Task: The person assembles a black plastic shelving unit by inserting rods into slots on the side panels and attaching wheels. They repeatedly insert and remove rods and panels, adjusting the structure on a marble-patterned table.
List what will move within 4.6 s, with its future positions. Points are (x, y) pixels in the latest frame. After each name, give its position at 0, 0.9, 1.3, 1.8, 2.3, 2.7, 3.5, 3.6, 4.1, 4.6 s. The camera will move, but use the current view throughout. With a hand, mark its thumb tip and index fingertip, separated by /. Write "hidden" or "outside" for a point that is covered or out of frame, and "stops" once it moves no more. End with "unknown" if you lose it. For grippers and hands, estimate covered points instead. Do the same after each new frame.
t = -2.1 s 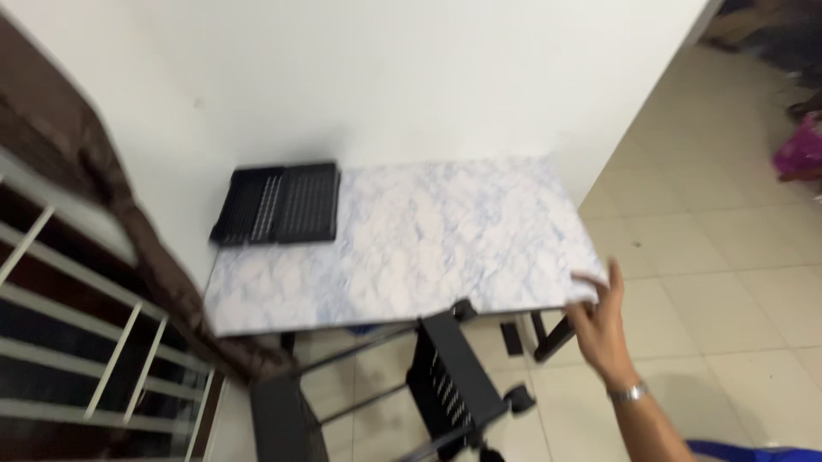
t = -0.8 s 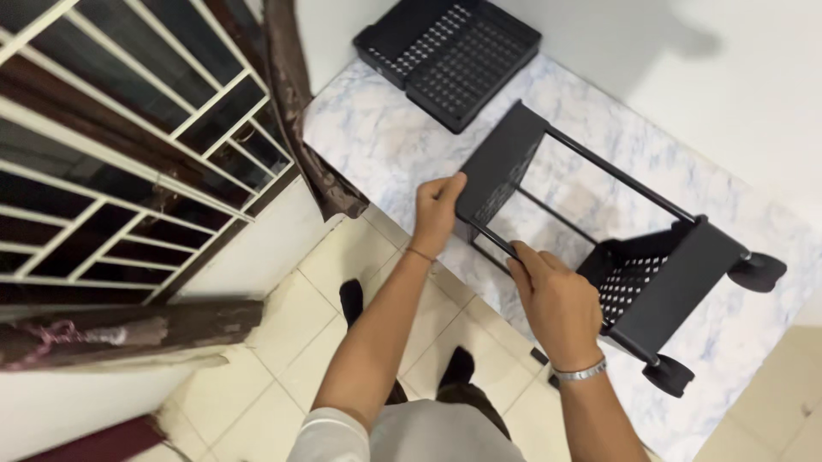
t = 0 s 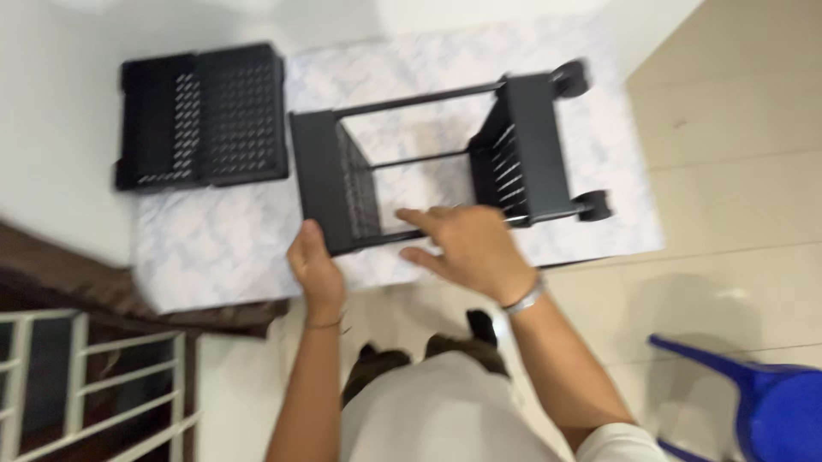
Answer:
black wheeled shelving unit: (437, 164) (453, 154) (467, 149) (488, 155) (479, 154) (479, 170) (458, 190) (453, 192) (444, 240) (448, 298)
left hand: (306, 225)/(321, 252) (305, 208)/(327, 234) (297, 205)/(321, 227) (325, 199)/(345, 229) (330, 202)/(347, 229) (336, 209)/(348, 231) (349, 229)/(368, 234) (346, 234)/(366, 235) (339, 309)/(355, 293) (339, 367)/(315, 335)
right hand: (400, 252)/(402, 220) (360, 254)/(379, 234) (359, 255)/(381, 237) (378, 247)/(398, 231) (373, 244)/(397, 229) (368, 255)/(404, 250) (350, 276)/(383, 268) (349, 278)/(380, 267) (372, 342)/(383, 297) (531, 356)/(573, 303)

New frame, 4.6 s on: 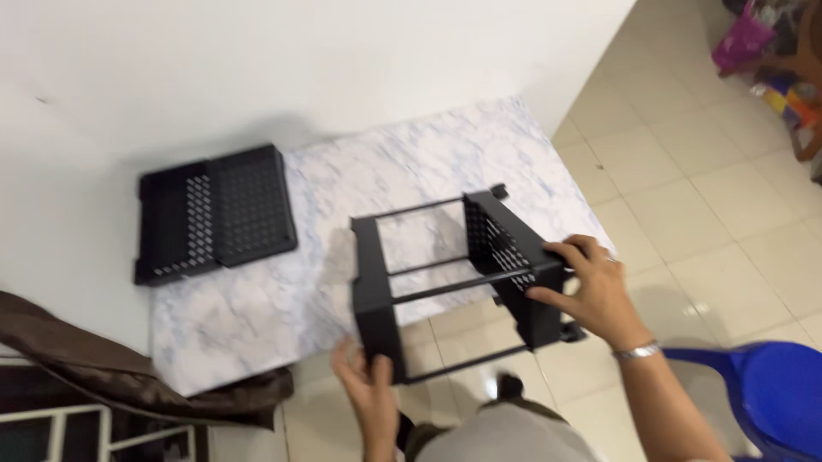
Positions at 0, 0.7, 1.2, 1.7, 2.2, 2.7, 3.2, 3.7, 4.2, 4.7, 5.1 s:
black wheeled shelving unit: (456, 282) (471, 254) (451, 193) (438, 176) (432, 170) (436, 181) (452, 195) stops
left hand: (380, 359)/(354, 338) (415, 343)/(402, 337) (378, 252)/(367, 256) (366, 208)/(348, 208) (396, 187)/(373, 165) (352, 250)/(348, 241) (426, 325)/(420, 316) (459, 354)/(459, 348) outside/(345, 452) outside/(323, 455) (377, 363)/(377, 353)
right hand: (530, 293)/(548, 245) (568, 291)/(574, 269) (552, 236)/(555, 215) (533, 227)/(536, 208) (531, 239)/(536, 219) (556, 245)/(546, 242) (610, 281)/(610, 282) (657, 343)/(656, 340) (629, 400)/(624, 393) (604, 363)/(595, 354) (622, 288)/(612, 281)

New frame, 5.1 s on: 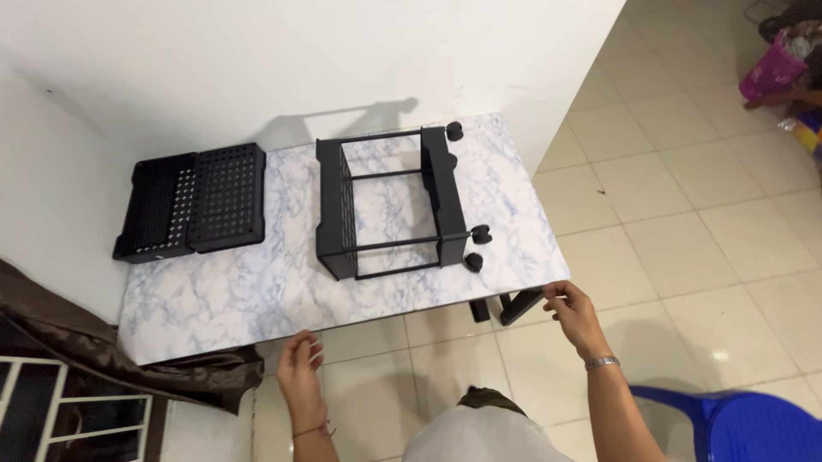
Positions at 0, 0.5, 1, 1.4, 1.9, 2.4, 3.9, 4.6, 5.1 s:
black wheeled shelving unit: (392, 205) (392, 205) (387, 192) (391, 196) (386, 189) (385, 195) (410, 185) (414, 195) (412, 192)
left hand: (304, 343)/(308, 335) (319, 304)/(321, 296) (330, 245)/(317, 237) (345, 245)/(346, 246) (340, 236)/(345, 246) (333, 240)/(335, 245) (332, 233)/(338, 241) (336, 242)/(343, 253) (330, 242)/(340, 256)
right hand: (550, 300)/(543, 293) (522, 240)/(517, 236) (377, 244)/(381, 229) (348, 260)/(361, 254) (339, 255)/(352, 250) (337, 257)/(350, 250) (356, 252)/(370, 245) (358, 260)/(374, 252) (358, 266)/(377, 258)

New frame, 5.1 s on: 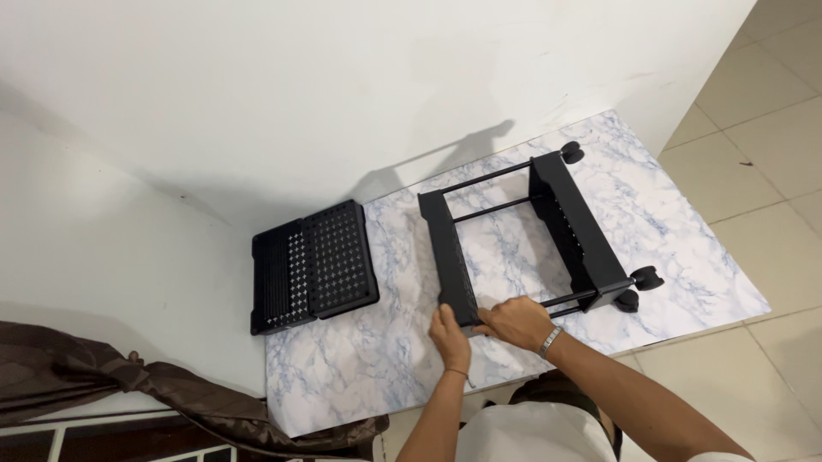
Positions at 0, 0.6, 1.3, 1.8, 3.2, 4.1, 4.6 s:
black wheeled shelving unit: (520, 244) (516, 255) (504, 252) stops
left hand: (444, 307)/(454, 316) (444, 316)/(435, 314) (456, 402)/(452, 397) (563, 359)/(563, 352) outside (492, 336)/(505, 338) (439, 294)/(446, 290)
right hand: (477, 335)/(495, 323) (484, 342)/(477, 321) (645, 339)/(631, 340) (673, 351)/(660, 349) (585, 382)/(572, 380) (682, 275)/(666, 275) (678, 248)/(665, 246)

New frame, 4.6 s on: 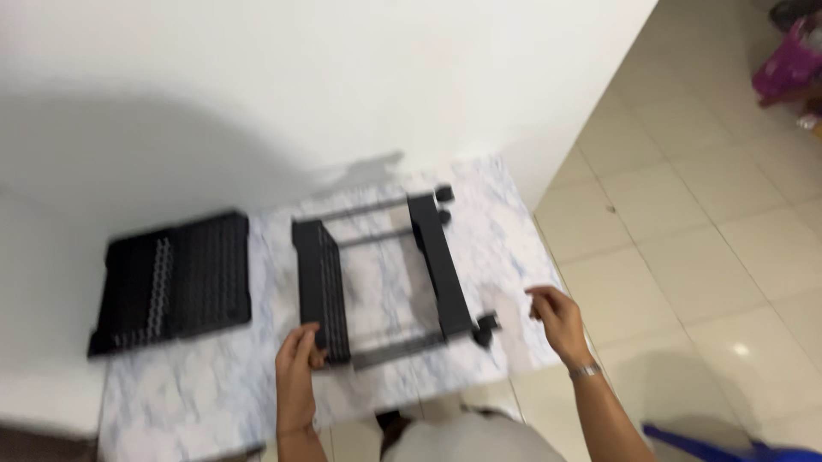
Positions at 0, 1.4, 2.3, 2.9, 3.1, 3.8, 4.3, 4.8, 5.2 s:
black wheeled shelving unit: (381, 282) (374, 293) (399, 292) (398, 305) (396, 308) (402, 303) (400, 309) (389, 304) (393, 304)
left hand: (309, 331)/(319, 326) (290, 322)/(299, 319) (340, 373)/(317, 370) (354, 377)/(310, 383) (354, 377)/(315, 377) (271, 390)/(276, 373) (320, 345)/(300, 311) (293, 342)/(288, 313) (295, 342)/(290, 313)
right hand: (534, 295)/(524, 292) (444, 315)/(466, 281) (466, 350)/(495, 325) (468, 357)/(494, 331) (467, 360)/(493, 333) (569, 313)/(581, 298) (440, 337)/(437, 323) (306, 387)/(324, 373) (309, 384)/(326, 370)

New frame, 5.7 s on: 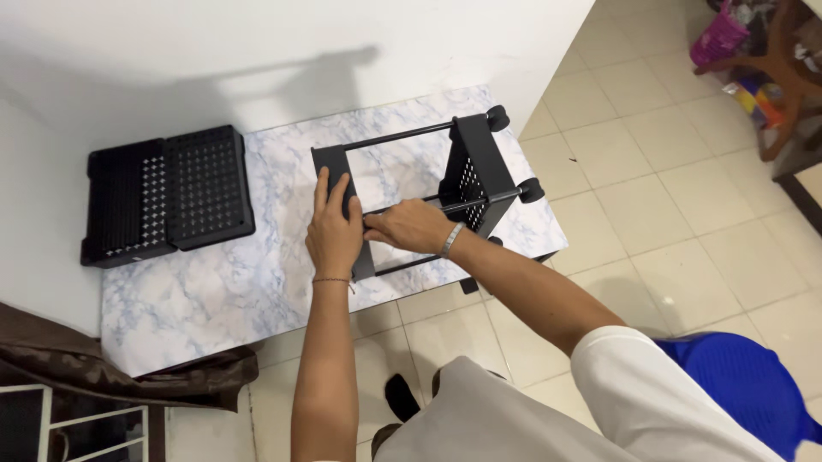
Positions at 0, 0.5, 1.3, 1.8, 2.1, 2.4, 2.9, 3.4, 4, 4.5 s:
black wheeled shelving unit: (414, 193) (404, 194) (403, 193) (410, 195) (411, 198) (418, 194) (414, 192) (421, 191) (445, 200) (431, 194)
left hand: (353, 200)/(345, 176) (330, 199)/(320, 175) (332, 201)/(341, 190) (331, 204)/(339, 192) (334, 204)/(341, 193) (336, 199)/(343, 188) (336, 197)/(342, 187) (337, 198)/(342, 191) (339, 196)/(346, 188) (325, 198)/(335, 194)
right hand: (365, 238)/(377, 226) (370, 238)/(371, 229) (373, 239)/(375, 231) (370, 245)/(379, 234) (370, 246)/(375, 233) (371, 240)/(379, 230) (378, 237)/(387, 230) (386, 234)/(393, 229) (390, 241)/(405, 233) (367, 240)/(378, 230)

